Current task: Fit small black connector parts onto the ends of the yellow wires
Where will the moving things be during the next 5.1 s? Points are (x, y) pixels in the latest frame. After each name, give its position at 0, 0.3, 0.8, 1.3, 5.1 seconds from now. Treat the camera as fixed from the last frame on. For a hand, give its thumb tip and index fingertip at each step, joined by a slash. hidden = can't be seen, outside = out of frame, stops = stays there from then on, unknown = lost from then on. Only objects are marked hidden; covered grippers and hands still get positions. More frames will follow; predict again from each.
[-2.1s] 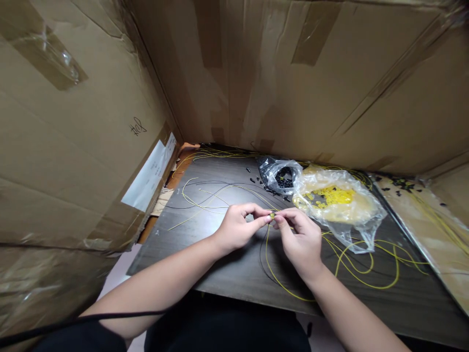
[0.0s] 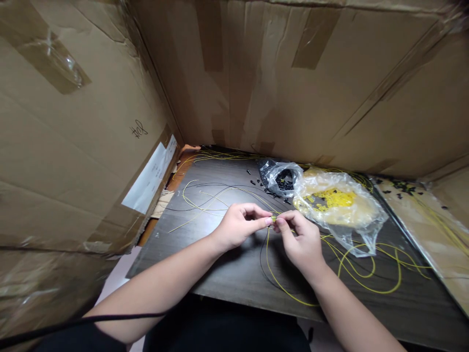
left hand: (275, 223)/(271, 219) (276, 225)/(273, 221) (275, 225)/(272, 221) (273, 224)/(272, 217) (238, 193)/(249, 197)

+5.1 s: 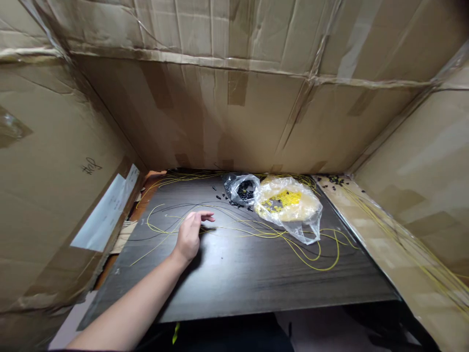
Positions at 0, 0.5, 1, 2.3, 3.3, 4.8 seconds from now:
thin yellow wire: (249, 233) (249, 233) (249, 233) (249, 233) hidden (236, 253)
thin black wire: (227, 214) (227, 214) (227, 214) (227, 214) (227, 214) (210, 205)
left hand: (199, 214)/(213, 215) (193, 212)/(211, 212) (138, 248)/(161, 239) (179, 272)/(178, 241) (158, 233)/(159, 226) (158, 228)/(165, 230)

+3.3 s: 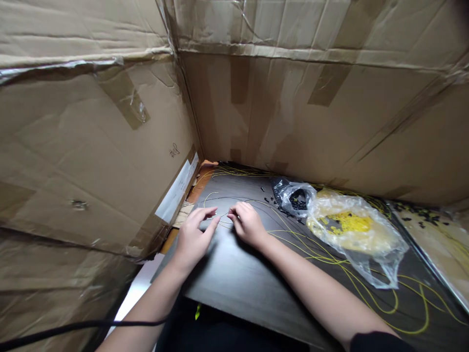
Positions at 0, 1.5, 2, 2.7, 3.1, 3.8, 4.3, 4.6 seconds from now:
thin yellow wire: hidden (285, 261) (271, 270) (274, 268) (272, 267) (273, 264) (280, 251) (282, 251)
thin black wire: (271, 210) (255, 201) (238, 199) (246, 204) (244, 211) (241, 217) (243, 215) (248, 208)
left hand: (218, 218)/(218, 211) (219, 214)/(221, 216) (229, 223)/(230, 225) (229, 220)/(230, 220) (229, 217)/(228, 216) (231, 214)/(229, 212) (227, 200)/(225, 200) (226, 191)/(225, 190)
right hand: (229, 215)/(229, 218) (262, 211)/(260, 211) (237, 197)/(239, 198) (249, 206)/(248, 208) (246, 211)/(247, 215) (243, 225)/(243, 229) (248, 225)/(247, 222) (252, 214)/(252, 212)

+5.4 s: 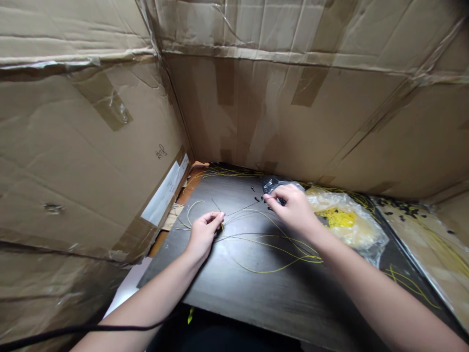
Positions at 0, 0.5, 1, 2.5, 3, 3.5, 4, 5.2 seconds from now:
thin yellow wire: (273, 271) (279, 267) (288, 266) (296, 225) (292, 223) (301, 234) (304, 245) hidden
thin black wire: (253, 204) (292, 207) (265, 240) (278, 226) (281, 229) (293, 238) (291, 235) hidden
left hand: (225, 215)/(223, 218) (224, 214)/(221, 216) (230, 210)/(228, 214) (202, 175)/(200, 176) (193, 173)/(193, 173) (185, 159)/(184, 160) (250, 171)/(246, 171) (227, 238)/(223, 238)
right hand: (265, 197)/(272, 206) (396, 186)/(414, 209) (367, 238)/(355, 216) (413, 268)/(418, 270) (392, 263)/(409, 275) (431, 267)/(420, 267) unknown

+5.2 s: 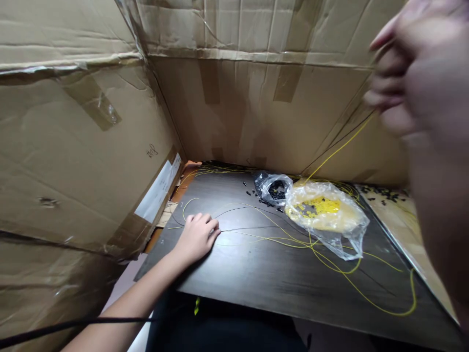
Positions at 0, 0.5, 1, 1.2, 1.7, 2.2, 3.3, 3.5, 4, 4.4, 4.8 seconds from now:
thin yellow wire: hidden (348, 170) (293, 240) (290, 237) (270, 208) (273, 234) (291, 232) (281, 227) (278, 224) (275, 218) (281, 219)
thin black wire: hidden hidden (268, 222) (245, 231) (266, 218) (270, 217) (287, 230) (278, 225) (274, 231) stops
left hand: (220, 231)/(216, 231) (225, 206)/(228, 206) (251, 225)/(256, 231) (245, 217)/(249, 220) (209, 179)/(208, 182) (208, 185)/(207, 189) (283, 238)/(286, 229) (281, 231)/(281, 231) (265, 223)/(262, 227) (262, 222)/(260, 225) (265, 229)/(264, 231)

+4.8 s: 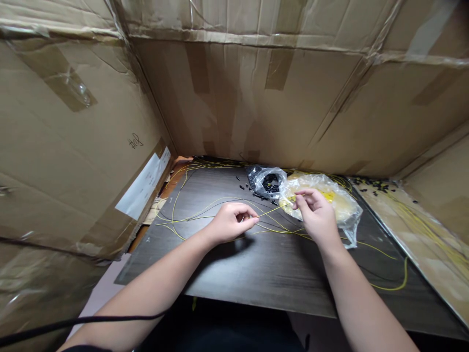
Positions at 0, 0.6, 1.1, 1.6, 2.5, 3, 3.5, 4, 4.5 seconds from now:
thin yellow wire: (275, 210) (272, 212) (263, 213) (258, 217) (269, 203) (266, 213) (266, 205) (258, 200) (267, 212)
thin black wire: (269, 223) (268, 224) (263, 221) (258, 218) (268, 211) (266, 215) (266, 213) (254, 206) (267, 214)
left hand: (258, 221)/(257, 223) (259, 224)/(259, 225) (258, 218)/(257, 217) (256, 220)/(256, 223) (241, 197)/(240, 200) (262, 233)/(270, 202) (257, 206)/(257, 206) (242, 187)/(239, 181) (266, 219)/(265, 217)
right hand: (296, 196)/(295, 195) (287, 203)/(289, 196) (270, 215)/(268, 217) (260, 221)/(259, 219) (303, 213)/(298, 215) (276, 213)/(264, 213) (280, 212)/(269, 202) (277, 213)/(268, 195) (269, 220)/(266, 195)

